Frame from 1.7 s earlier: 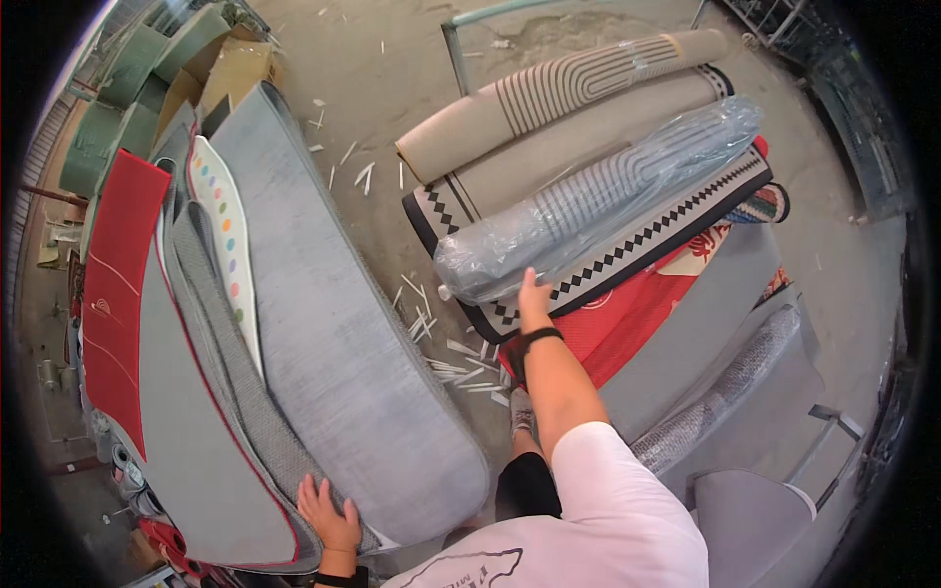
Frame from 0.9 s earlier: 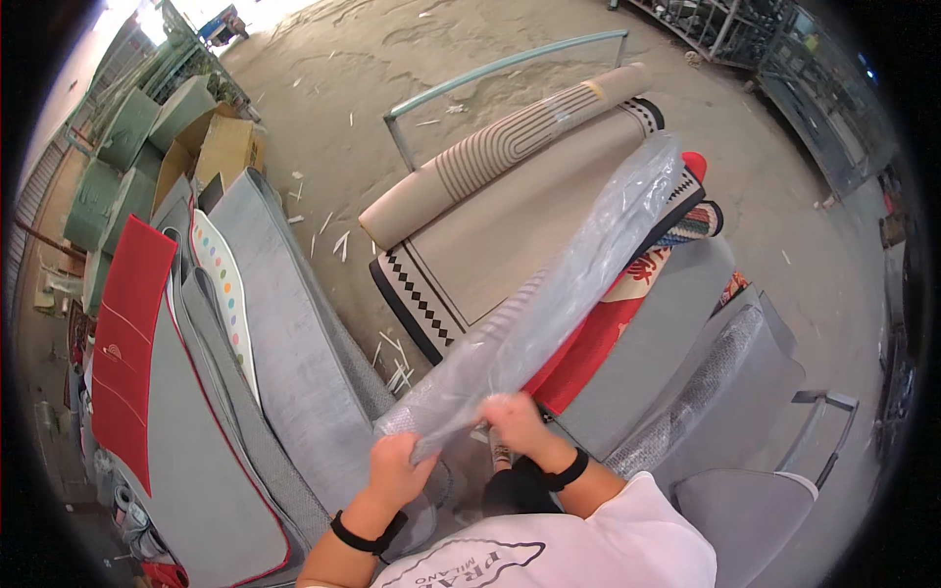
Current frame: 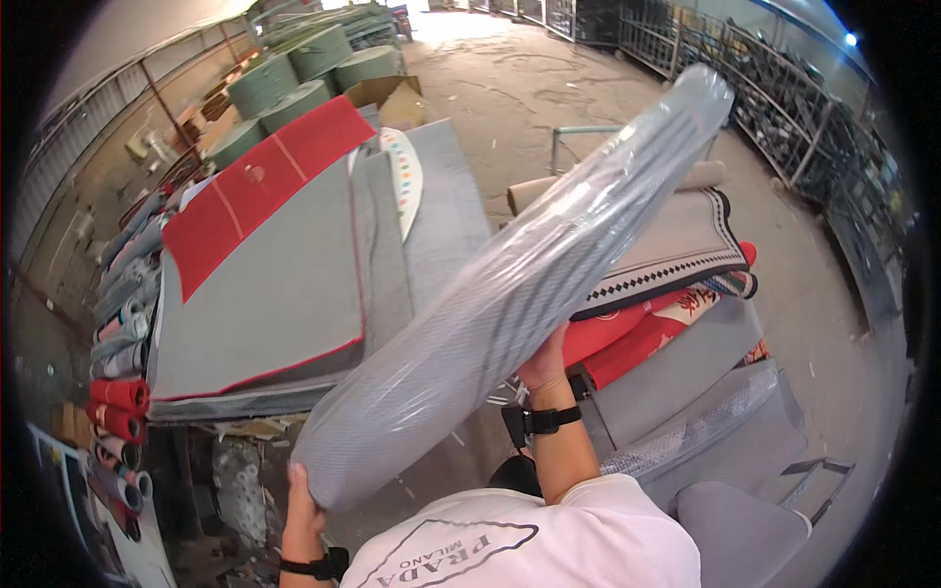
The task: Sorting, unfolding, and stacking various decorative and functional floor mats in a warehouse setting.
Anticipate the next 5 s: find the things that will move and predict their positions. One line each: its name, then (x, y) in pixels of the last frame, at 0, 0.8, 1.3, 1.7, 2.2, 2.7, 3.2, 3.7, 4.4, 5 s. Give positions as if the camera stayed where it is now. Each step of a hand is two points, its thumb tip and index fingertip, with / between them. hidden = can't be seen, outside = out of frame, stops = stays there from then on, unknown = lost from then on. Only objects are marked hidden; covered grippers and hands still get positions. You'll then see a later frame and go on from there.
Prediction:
plastic-wrapped gray striped mat roll: (522, 287) (442, 204) (284, 280) (328, 264) (269, 297) (192, 297) (193, 304) (146, 304) (254, 365) (262, 438)
left hand: (298, 467)/(312, 454) (232, 492)/(241, 478) (320, 425)/(317, 412) (373, 401)/(374, 389) (254, 374)/(293, 346) (173, 386)/(203, 357) (170, 389)/(200, 361) (143, 362)/(157, 345) (319, 488)/(323, 473) (347, 550)/(317, 533)
right hand: (568, 320)/(525, 297) (402, 275)/(386, 252) (336, 270)/(339, 234) (472, 290)/(460, 299) (353, 327)/(343, 327) (242, 331)/(233, 322) (234, 326)/(226, 319) (165, 325)/(159, 275) (308, 418)/(313, 405) (275, 426)/(257, 451)

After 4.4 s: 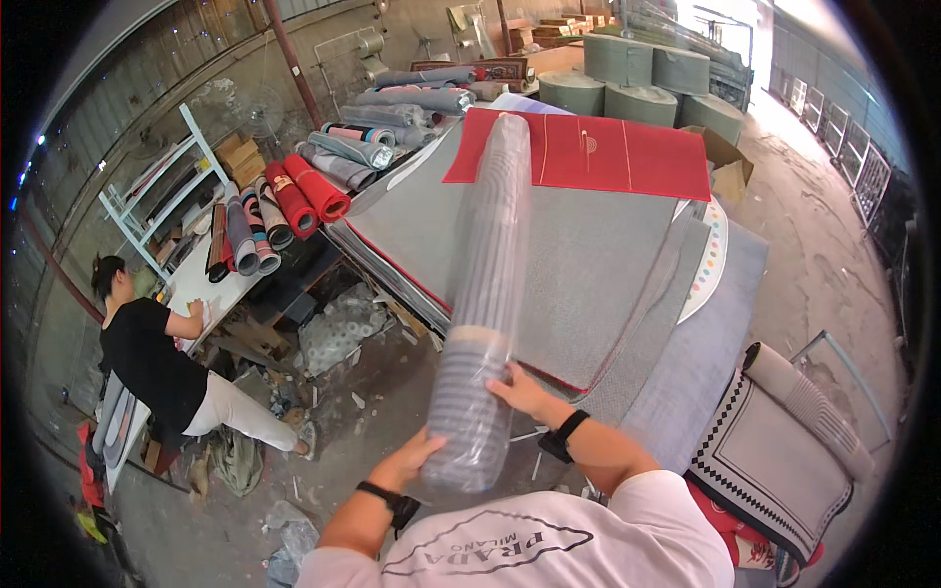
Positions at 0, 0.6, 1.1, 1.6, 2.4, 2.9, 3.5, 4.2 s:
plastic-wrapped gray striped mat roll: (488, 294) (437, 351) (604, 505) outside outside stops
red rolled mat with gold circle motifs: (712, 520) (712, 520) (712, 520) (712, 520) (712, 520) (716, 516) (752, 565) (549, 507)
left hand: (448, 438)/(456, 424) (405, 489)/(394, 450) (357, 475)/(372, 438) (484, 558)/(515, 543) (620, 422)/(631, 397) (622, 420)/(636, 397) (618, 526)/(626, 511) (345, 418)/(366, 402)
right hand: (495, 381)/(503, 369) (464, 360)/(425, 358) (531, 515)/(516, 495) outside (689, 494)/(683, 497) (675, 510)/(668, 508) (680, 554)/(674, 539) (628, 501)/(614, 458)

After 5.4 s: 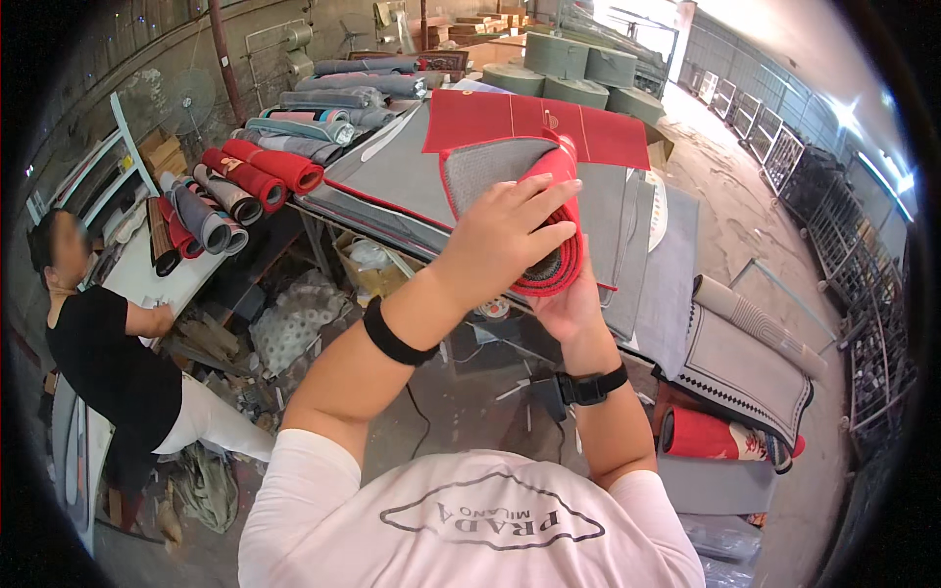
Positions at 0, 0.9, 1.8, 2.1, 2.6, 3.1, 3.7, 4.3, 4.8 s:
red rolled mat with gold circle motifs: (544, 206) (534, 206) (469, 252) (489, 165) (467, 200) (461, 186) (472, 135) (463, 141) (418, 211)
left hand: (544, 246)/(567, 222) (490, 266)/(471, 226) (307, 425)/(315, 413) (286, 247)/(297, 245) (448, 268)/(460, 286) (433, 212)/(483, 218) (426, 162)/(478, 150) (421, 175)/(464, 163) (383, 315)/(380, 300)
right hand: (588, 238)/(543, 225) (573, 238)/(532, 228) (520, 236)/(490, 239) (575, 177)/(556, 164) (588, 233)/(598, 237) (521, 245)/(515, 239) (471, 221)/(475, 184) (474, 227)/(471, 192) (480, 220)/(480, 228)

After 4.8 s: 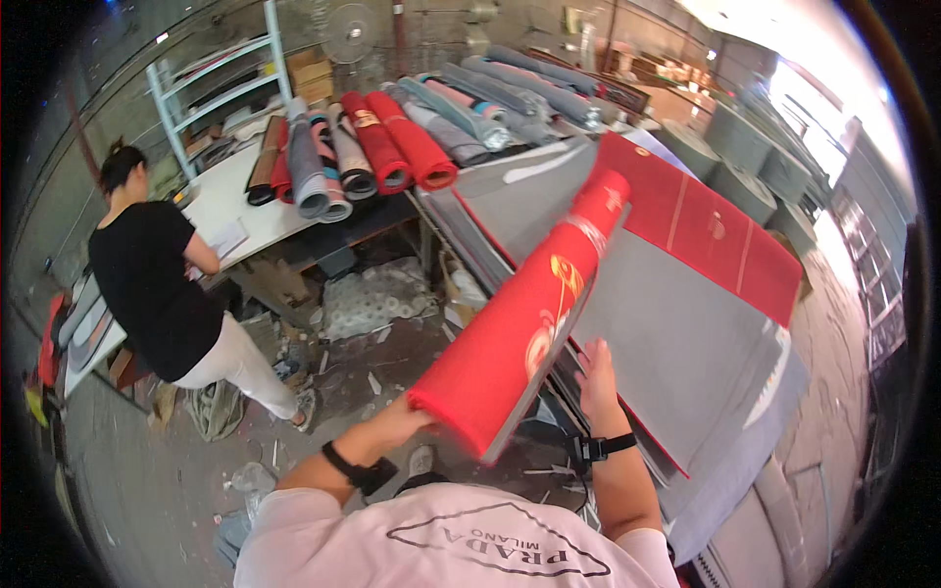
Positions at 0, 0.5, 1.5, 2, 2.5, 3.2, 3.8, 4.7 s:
red rolled mat with gold circle motifs: (537, 309) (478, 327) hidden hidden hidden hidden hidden (339, 148)
red panda mat with Chinese characters: outside outside outside outside outside outside (670, 506) (631, 277)
left hand: (443, 413)/(449, 389) (304, 430)/(303, 408) (574, 453)/(583, 452) (648, 477)/(659, 463) (667, 481)/(667, 471) (705, 587)/(708, 575) (617, 341)/(627, 315) (525, 284)/(526, 288)
right hand: (602, 342)/(597, 340) (483, 295)/(455, 286) (563, 544)/(557, 543) outside outside outside outside (681, 417)/(696, 424)

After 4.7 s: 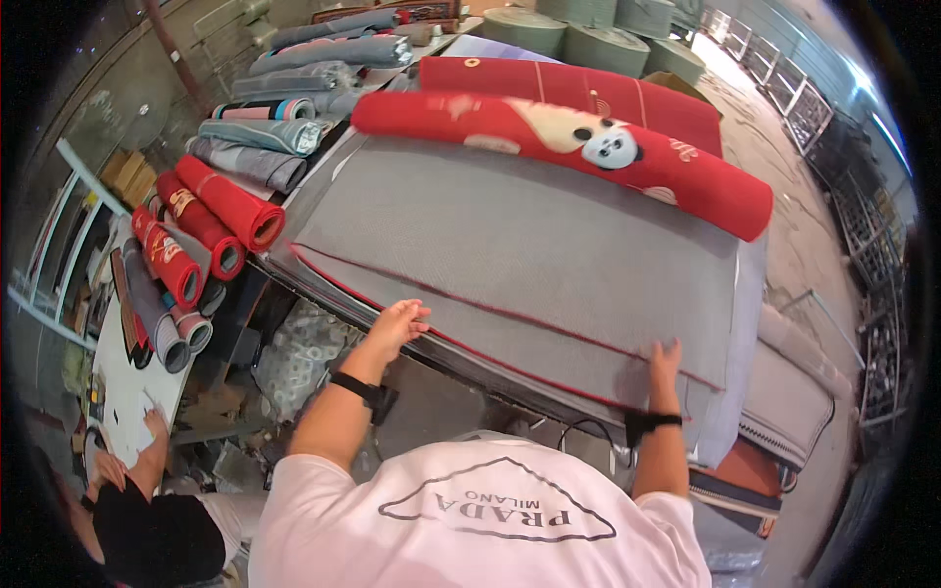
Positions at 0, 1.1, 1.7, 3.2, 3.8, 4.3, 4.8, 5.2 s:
red panda mat with Chinese characters: (529, 220) (542, 243) (527, 243) (558, 245) (524, 229) (523, 223) (539, 244) (560, 203)
left hand: (414, 303)/(418, 302) (369, 268)/(365, 236) (388, 274)/(396, 253) (501, 144)/(511, 124) (522, 252)/(524, 225) (519, 247)/(524, 227) (505, 227)/(511, 221) (491, 59)/(503, 56)
right hand: (654, 340)/(673, 335) (676, 367)/(687, 342) (673, 376)/(679, 348) (677, 205)/(686, 177) (617, 281)/(625, 257) (622, 274)/(627, 257) (678, 279)/(670, 280) (710, 143)/(708, 142)

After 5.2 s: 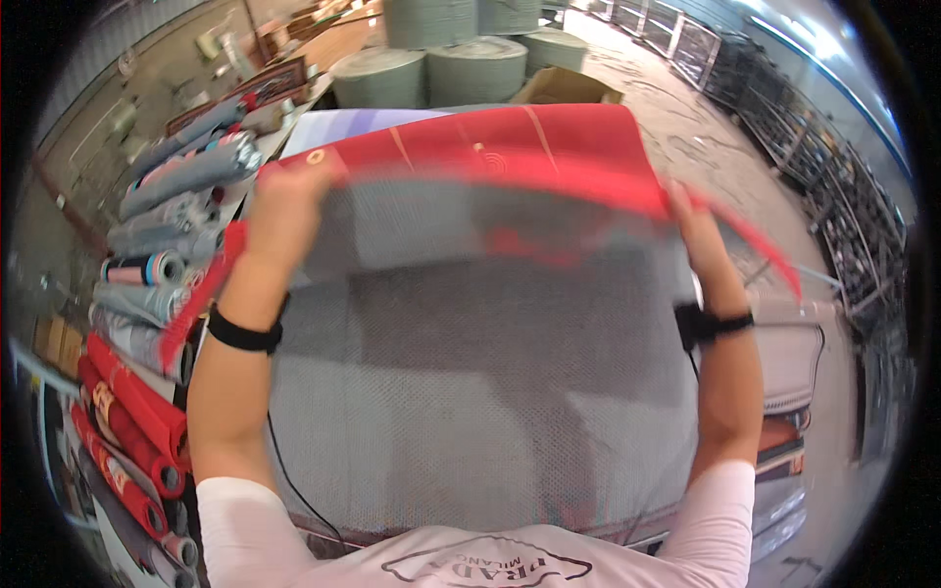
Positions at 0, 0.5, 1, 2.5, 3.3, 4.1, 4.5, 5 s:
red panda mat with Chinese characters: (485, 294) (670, 318) stops
beige mat with black diamond border: (787, 360) (787, 360) (787, 360) (787, 360) (787, 409) (760, 496) stops
beige rolled mat with curved stripes: (790, 327) (790, 327) (790, 327) (790, 327) (790, 327) (790, 327) (790, 327) (791, 395)
left hand: (312, 193)/(330, 178) (531, 477)/(550, 446) (638, 512)/(656, 483) (688, 431)/(689, 395) (679, 423)/(686, 391) (676, 431)/(683, 395) (684, 440)/(680, 404) (680, 444)/(679, 406)
right hand: (683, 203)/(672, 190) (612, 460)/(635, 432) (671, 536)/(680, 527) (713, 413)/(697, 419) (786, 461)/(780, 468) (763, 434)/(777, 426) (748, 345)/(759, 337) (735, 373)/(734, 371)

